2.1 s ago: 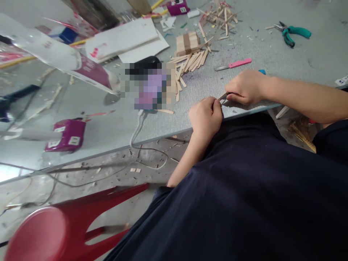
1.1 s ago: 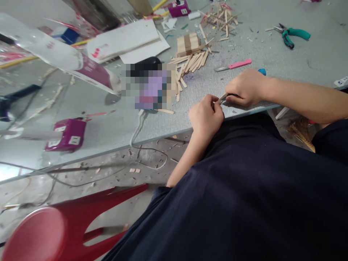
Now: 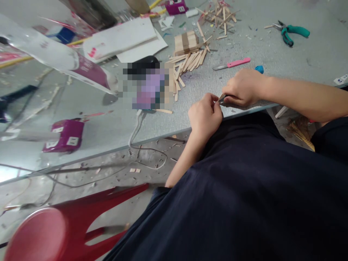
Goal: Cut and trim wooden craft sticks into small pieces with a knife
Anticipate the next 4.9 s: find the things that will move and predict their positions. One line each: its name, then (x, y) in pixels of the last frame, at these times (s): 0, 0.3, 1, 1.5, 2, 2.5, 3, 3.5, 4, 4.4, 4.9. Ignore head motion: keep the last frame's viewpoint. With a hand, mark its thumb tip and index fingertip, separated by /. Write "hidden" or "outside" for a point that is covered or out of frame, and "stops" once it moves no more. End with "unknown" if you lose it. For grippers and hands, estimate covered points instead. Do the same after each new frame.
blue and black utility knife: (227, 95) (227, 94) (226, 94) (225, 94) (225, 94) (227, 94) (227, 94) (226, 94) (226, 94) (226, 93) (229, 83)
wooden craft stick: (219, 100) (218, 99) (219, 98) (218, 99) (218, 98) (219, 98) (220, 99) (219, 99) (219, 98) (219, 97) (215, 93)
right hand: (222, 101)/(229, 96) (222, 100)/(229, 94) (221, 100)/(229, 97) (221, 99)/(228, 97) (221, 100)/(228, 98) (223, 98)/(229, 96) (223, 98)/(228, 98) (223, 99)/(228, 97) (222, 99)/(229, 97) (222, 98)/(228, 96) (216, 93)/(216, 87)

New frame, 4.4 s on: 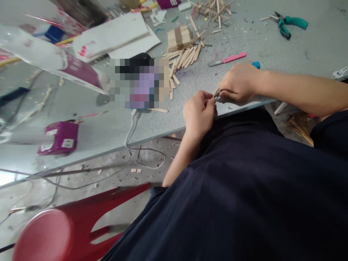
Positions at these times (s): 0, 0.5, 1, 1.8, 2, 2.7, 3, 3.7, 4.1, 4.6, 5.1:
blue and black utility knife: (222, 90) (225, 79) (225, 88) (229, 96) (231, 94) (227, 91) (226, 92) (225, 93) stops
wooden craft stick: (215, 94) (211, 90) (211, 88) (213, 98) (215, 97) (218, 96) (218, 96) (217, 95) stops
left hand: (211, 100)/(212, 100) (209, 99)/(210, 97) (217, 100)/(210, 102) (220, 99)/(215, 102) (216, 100)/(215, 102) (217, 102)/(212, 110) (217, 102)/(214, 110) (218, 101)/(215, 109) (215, 102)/(213, 111) stops
right hand: (218, 95)/(225, 93) (211, 90)/(212, 84) (212, 94)/(213, 93) (223, 102)/(222, 100) (227, 101)/(227, 100) (224, 98)/(232, 90) (223, 99)/(231, 92) (221, 99)/(229, 92) stops

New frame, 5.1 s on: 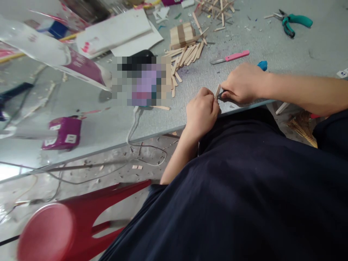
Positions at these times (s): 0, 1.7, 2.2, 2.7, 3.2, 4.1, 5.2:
blue and black utility knife: (225, 90) (239, 78) (236, 77) (235, 67) (236, 70) (239, 68) (234, 77)
wooden craft stick: (217, 93) (222, 82) (220, 81) (210, 65) (210, 68) (218, 69) (222, 75)
right hand: (222, 96)/(230, 91) (237, 84)/(233, 85) (234, 83)/(230, 83) (224, 71)/(222, 75) (217, 74)/(224, 79) (235, 78)/(232, 75) (231, 84)/(233, 75)

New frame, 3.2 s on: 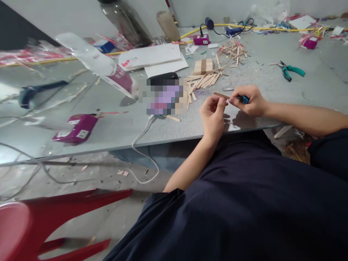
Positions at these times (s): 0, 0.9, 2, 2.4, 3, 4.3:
wooden craft stick: (222, 96) (228, 97) (231, 101) stops
left hand: (224, 95)/(224, 103) (231, 105)/(226, 102) unknown
right hand: (227, 101)/(232, 105) (241, 105)/(239, 102) (237, 109)/(239, 102) (233, 111)/(243, 104) (233, 111)/(240, 106) (238, 107)/(242, 105)

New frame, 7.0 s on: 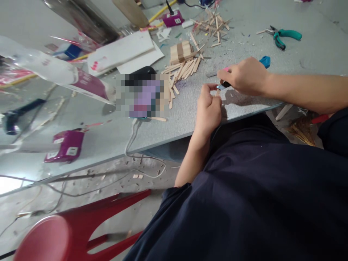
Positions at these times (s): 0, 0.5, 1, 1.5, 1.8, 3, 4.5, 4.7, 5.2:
blue and black utility knife: (227, 84) (228, 88) (225, 89) (225, 86) (227, 80) (228, 101) (224, 102) (223, 102) (224, 99)
wooden craft stick: (220, 84) (214, 86) (214, 84) (214, 84) (214, 85) (221, 107) (217, 104) (216, 104) (214, 103)
left hand: (221, 95)/(217, 89) (220, 94)/(214, 90) (221, 94)/(213, 87) (220, 96)/(213, 86) (219, 97)/(214, 86) (212, 112)/(214, 120) (215, 109)/(212, 120) (215, 109)/(211, 119) (210, 109)/(208, 122)
right hand: (227, 79)/(221, 77) (226, 90)/(224, 84) (221, 91)/(219, 85) (222, 83)/(221, 79) (223, 84)/(222, 73) (222, 106)/(231, 103) (216, 107)/(231, 104) (216, 107)/(230, 104) (214, 108)/(222, 97)

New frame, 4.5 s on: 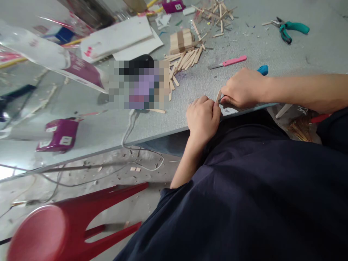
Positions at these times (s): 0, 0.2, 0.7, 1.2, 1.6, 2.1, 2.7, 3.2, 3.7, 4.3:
blue and black utility knife: (225, 96) (225, 96) (225, 93) (224, 94) (224, 83) (225, 93) (227, 72) (226, 93) (226, 93) (235, 47)
right hand: (217, 101)/(232, 99) (218, 101)/(231, 99) (215, 102)/(224, 92) (215, 102)/(224, 88) (215, 91)/(224, 80) (215, 101)/(222, 91) (220, 77)/(229, 75) (218, 100)/(226, 94) (218, 99)/(225, 95) (223, 47)/(236, 50)

